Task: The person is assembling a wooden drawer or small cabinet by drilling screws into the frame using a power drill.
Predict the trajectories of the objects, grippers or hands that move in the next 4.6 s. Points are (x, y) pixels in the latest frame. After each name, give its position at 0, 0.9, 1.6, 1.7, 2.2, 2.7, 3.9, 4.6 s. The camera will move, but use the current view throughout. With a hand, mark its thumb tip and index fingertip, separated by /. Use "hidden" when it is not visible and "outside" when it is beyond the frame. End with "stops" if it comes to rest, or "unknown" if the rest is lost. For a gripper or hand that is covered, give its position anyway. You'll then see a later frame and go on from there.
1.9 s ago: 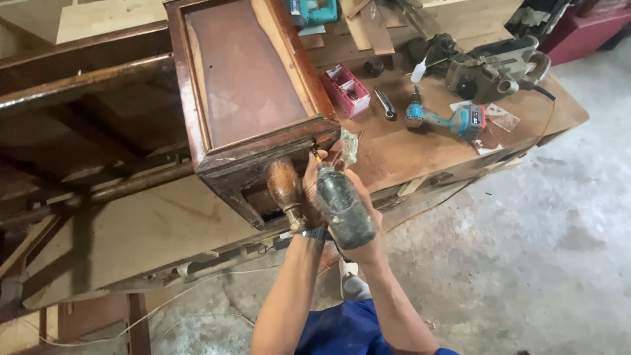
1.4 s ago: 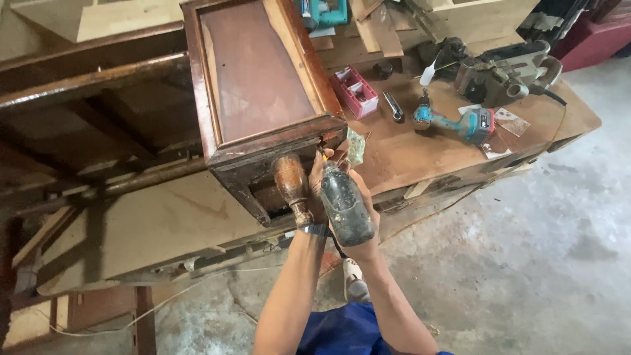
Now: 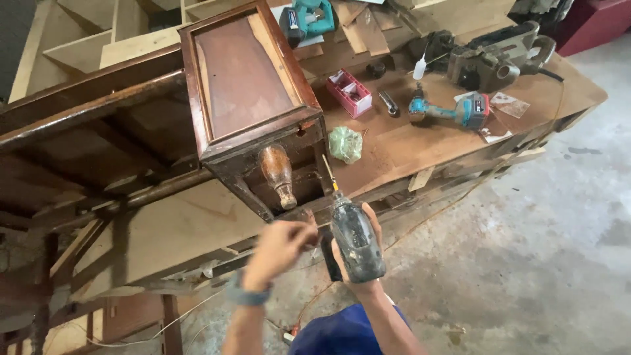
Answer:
black cordless drill: (356, 242) (362, 265) (356, 268) (355, 267) (351, 266) (348, 254) (321, 184) (327, 183)
left hand: (317, 227)/(321, 240) (301, 114)/(302, 94) (292, 127)/(289, 103) (296, 128)/(288, 103) (298, 121)/(290, 96) (295, 127)/(286, 123) (291, 143)/(285, 112) (292, 142)/(285, 112)
right hand: (329, 240)/(361, 204) (337, 262)/(371, 227) (332, 267)/(365, 234) (331, 266)/(363, 234) (328, 267)/(360, 236) (325, 254)/(355, 222) (305, 184)/(322, 155) (306, 188)/(332, 153)

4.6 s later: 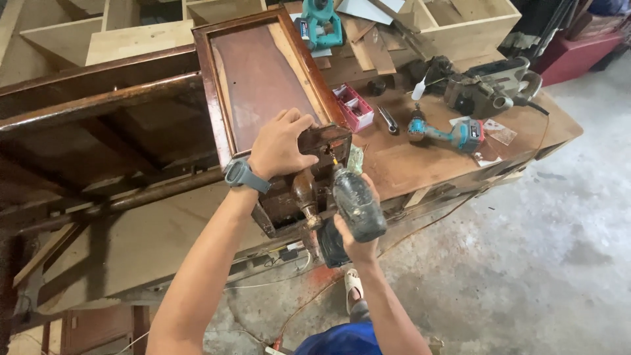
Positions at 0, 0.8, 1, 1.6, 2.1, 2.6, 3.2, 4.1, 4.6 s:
left hand: (315, 160)/(312, 130) (315, 160)/(339, 141) (314, 162)/(331, 129) (314, 165)/(318, 127) (314, 165)/(319, 127) (314, 165)/(319, 127) (313, 163)/(319, 126) (323, 161)/(323, 122) (322, 161)/(326, 122)
right hand: (333, 211)/(365, 177) (335, 210)/(362, 180) (331, 213)/(364, 180) (342, 207)/(362, 176) (331, 214)/(339, 187) (331, 209)/(340, 184) (343, 208)/(348, 188) (330, 207)/(346, 186) (326, 206)/(356, 179)

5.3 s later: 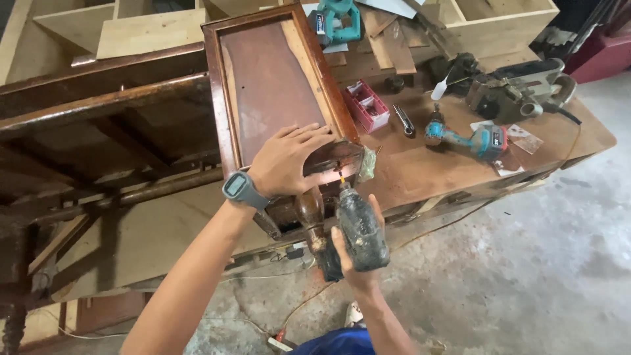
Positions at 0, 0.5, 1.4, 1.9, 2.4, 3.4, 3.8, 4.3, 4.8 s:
black cordless drill: (361, 231) (409, 202) (308, 158) (312, 150) (308, 143) (322, 155) stops
left hand: (327, 179)/(338, 137) (325, 177)/(331, 139) (340, 160)/(339, 140) (368, 135)/(357, 139) (367, 134)/(354, 136) (368, 135)/(355, 137) (368, 134)/(357, 137) (367, 134)/(355, 137) (367, 136)/(359, 132)
right hand: (333, 227)/(366, 199) (341, 230)/(371, 199) (337, 236)/(369, 201) (336, 234)/(367, 203) (334, 232)/(381, 199) (335, 235)/(370, 203) (335, 236)/(370, 203) (336, 233)/(369, 200) (332, 231)/(365, 198)

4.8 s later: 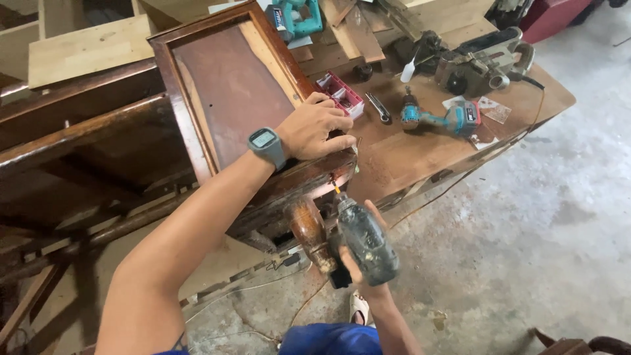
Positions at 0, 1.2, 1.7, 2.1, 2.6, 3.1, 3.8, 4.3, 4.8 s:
black cordless drill: (367, 244) (366, 236) (390, 248) (385, 181) (373, 158) (382, 154) (391, 155) stops
left hand: (356, 141)/(345, 136) (303, 198)/(293, 153) (307, 196)/(288, 156) (331, 193)/(297, 161) (331, 189)/(294, 156) (328, 173)/(293, 154) (318, 153)/(283, 143) (319, 179)/(290, 160) (280, 178)/(263, 163)
right hand: (336, 247)/(365, 208) (341, 249)/(357, 219) (373, 256)/(400, 223) (387, 194)/(399, 160) (377, 163)/(376, 140) (384, 162)/(380, 128) (407, 253)/(399, 233) unknown

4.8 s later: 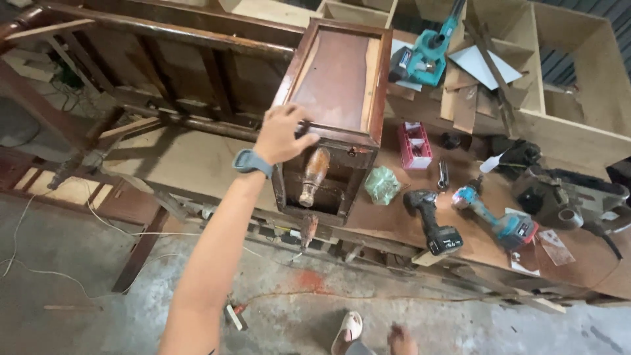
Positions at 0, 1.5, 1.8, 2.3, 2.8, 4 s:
long metal screw: hidden (410, 82) (336, 66) hidden hidden hidden
left hand: (320, 138)/(316, 121) (335, 154)/(312, 108) (337, 165)/(318, 117) (339, 163)/(313, 117) (342, 157)/(305, 114) (340, 156)/(328, 131)
right hand: (394, 321)/(393, 314) (408, 87)/(412, 85) (343, 67)/(343, 61) (314, 67)/(310, 67) (319, 64)/(321, 61) (327, 26)/(327, 30)

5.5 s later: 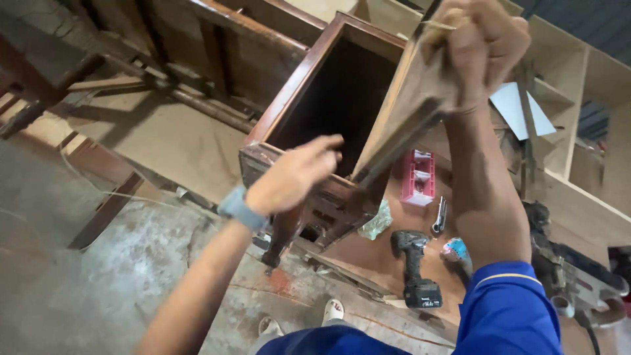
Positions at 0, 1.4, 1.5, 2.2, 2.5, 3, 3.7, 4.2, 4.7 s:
reddish wooden cabinet door panel: (406, 104) (349, 86) (349, 92) (361, 94) (378, 104) (376, 93) (352, 79) (354, 72) (362, 63)
long metal screw: (439, 26) hidden hidden hidden (329, 52) (325, 48) hidden hidden (275, 77)
left hand: (332, 160)/(343, 139) (275, 110)/(288, 107) (274, 113)/(288, 115) (334, 185)/(343, 190) (360, 181)/(360, 174) (358, 186)/(358, 185) (319, 108)/(322, 87) (309, 116)/(307, 99) (319, 110)/(319, 88)
right hand: (452, 15)/(427, 44) (274, 85)/(278, 92) (276, 87)/(279, 94) (318, 43)/(336, 48) (354, 47)/(373, 49) (345, 48)/(357, 56) (297, 82)/(308, 80) (274, 79)/(286, 83) (287, 73)/(298, 76)

